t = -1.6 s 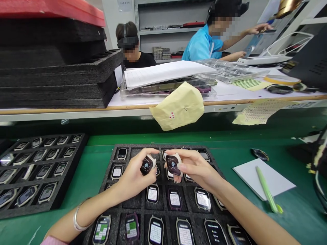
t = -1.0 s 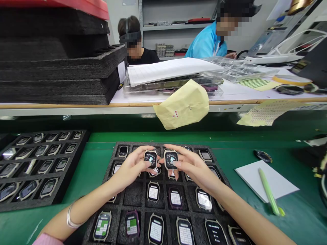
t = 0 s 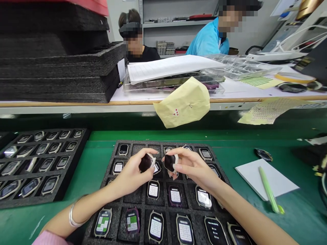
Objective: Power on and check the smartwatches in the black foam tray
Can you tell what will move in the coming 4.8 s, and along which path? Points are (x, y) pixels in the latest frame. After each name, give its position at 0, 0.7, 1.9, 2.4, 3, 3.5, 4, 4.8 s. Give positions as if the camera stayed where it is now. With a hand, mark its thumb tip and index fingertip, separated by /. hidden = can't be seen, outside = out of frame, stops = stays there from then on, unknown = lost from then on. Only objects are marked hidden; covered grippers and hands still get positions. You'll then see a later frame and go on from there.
silver square smartwatch: (147, 163) (147, 164) (149, 164) (147, 165) (148, 159) (149, 162) (148, 162) (136, 161)
silver square smartwatch: (171, 162) (173, 166) (174, 167) (173, 169) (167, 162) (168, 163) (167, 165) (157, 151)
left hand: (153, 166)/(158, 152) (153, 168)/(159, 154) (155, 167)/(158, 155) (154, 168)/(158, 154) (149, 157)/(152, 150) (150, 165)/(153, 152) (151, 164)/(153, 152) (142, 161)/(143, 150)
right hand: (174, 165)/(167, 152) (178, 170)/(166, 154) (177, 173)/(166, 155) (178, 171)/(166, 155) (169, 162)/(161, 148) (168, 164)/(161, 148) (166, 175)/(160, 147) (159, 156)/(152, 143)

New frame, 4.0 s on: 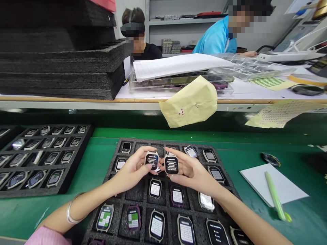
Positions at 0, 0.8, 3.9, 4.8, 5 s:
silver square smartwatch: (152, 161) (140, 159) (157, 158) stops
silver square smartwatch: (171, 165) (161, 150) hidden hidden hidden
silver square smartwatch: (126, 147) (126, 147) (180, 156) (179, 162) (178, 162)
left hand: (154, 163)/(157, 151) (146, 160)/(147, 149) (170, 163)/(162, 149) (164, 165)/(167, 149) (163, 166)/(167, 150)
right hand: (170, 175)/(164, 147) (162, 156)/(155, 143) (194, 160)/(176, 146) (187, 162)/(174, 150) (185, 162)/(173, 150)

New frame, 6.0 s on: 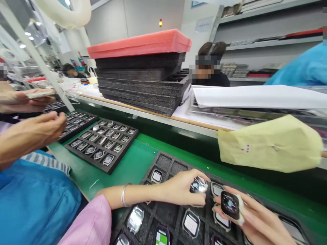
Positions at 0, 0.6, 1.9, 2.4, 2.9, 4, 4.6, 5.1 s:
silver square smartwatch: (198, 186) (194, 190) (192, 190) (188, 191) (192, 194) (192, 197) (196, 201) (194, 199)
silver square smartwatch: (231, 206) (242, 216) (226, 211) (221, 207) (222, 209) (223, 214) (223, 215) (224, 217)
left hand: (207, 202)/(210, 182) (202, 201)/(210, 189) (198, 202)/(202, 183) (196, 199)/(198, 185) (199, 204)/(205, 184) (198, 207)/(207, 188) (200, 212)/(209, 194) (197, 208)/(209, 193)
right hand: (238, 203)/(223, 187) (253, 222)/(235, 197) (230, 212)/(219, 188) (227, 210)/(215, 188) (227, 211)/(215, 191) (232, 219)/(217, 195) (228, 219)/(216, 197) (229, 219)/(216, 198)

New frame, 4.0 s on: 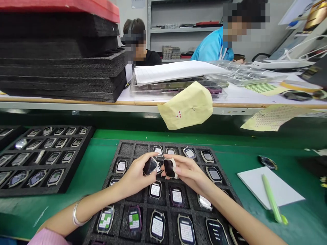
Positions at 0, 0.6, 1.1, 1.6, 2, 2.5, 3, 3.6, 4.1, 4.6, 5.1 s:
left hand: (156, 171)/(160, 153) (157, 174)/(162, 157) (155, 172)/(162, 157) (156, 172)/(162, 156) (157, 169)/(158, 151) (153, 169)/(158, 153) (155, 169)/(157, 153) (156, 174)/(160, 158) (156, 173)/(161, 159) (155, 174)/(161, 160) (153, 170)/(159, 157)
right hand: (174, 168)/(166, 155) (172, 169)/(165, 157) (173, 169)/(165, 158) (175, 170)/(167, 157) (175, 169)/(165, 156) (172, 166)/(165, 152) (173, 165)/(166, 150) (171, 178)/(164, 163) stops

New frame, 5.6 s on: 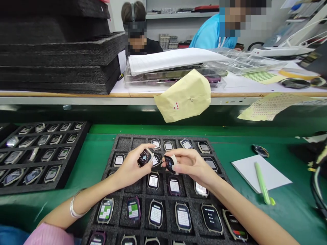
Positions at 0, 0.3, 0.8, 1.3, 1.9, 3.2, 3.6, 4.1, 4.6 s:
silver square smartwatch: (171, 163) (168, 158) (168, 158) (168, 160) (164, 161) (163, 160) (164, 161) (163, 160) (167, 156)
right hand: (172, 167)/(166, 154) (171, 156)/(162, 145) (169, 155)/(162, 144) (166, 159)/(160, 145) (162, 173)/(157, 149) (162, 171)/(158, 148) (162, 171)/(158, 148) (162, 170)/(157, 148) (164, 165)/(161, 143)

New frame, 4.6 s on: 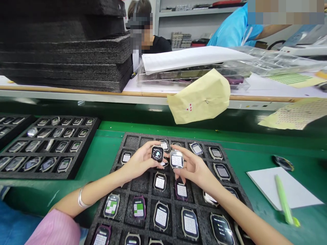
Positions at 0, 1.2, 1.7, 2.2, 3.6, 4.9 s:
silver square smartwatch: (157, 154) (162, 165) (177, 180) (178, 182) (178, 181) (151, 152)
left hand: (163, 163)/(164, 144) (169, 176)/(168, 147) (186, 202)/(186, 168) (186, 203)/(187, 169) (181, 190)/(185, 169) (168, 164)/(158, 146)
right hand: (174, 169)/(171, 146) (174, 169)/(168, 163) (184, 189)/(171, 177) (185, 191)/(172, 176) (185, 192)/(172, 177) (187, 153)/(177, 137)

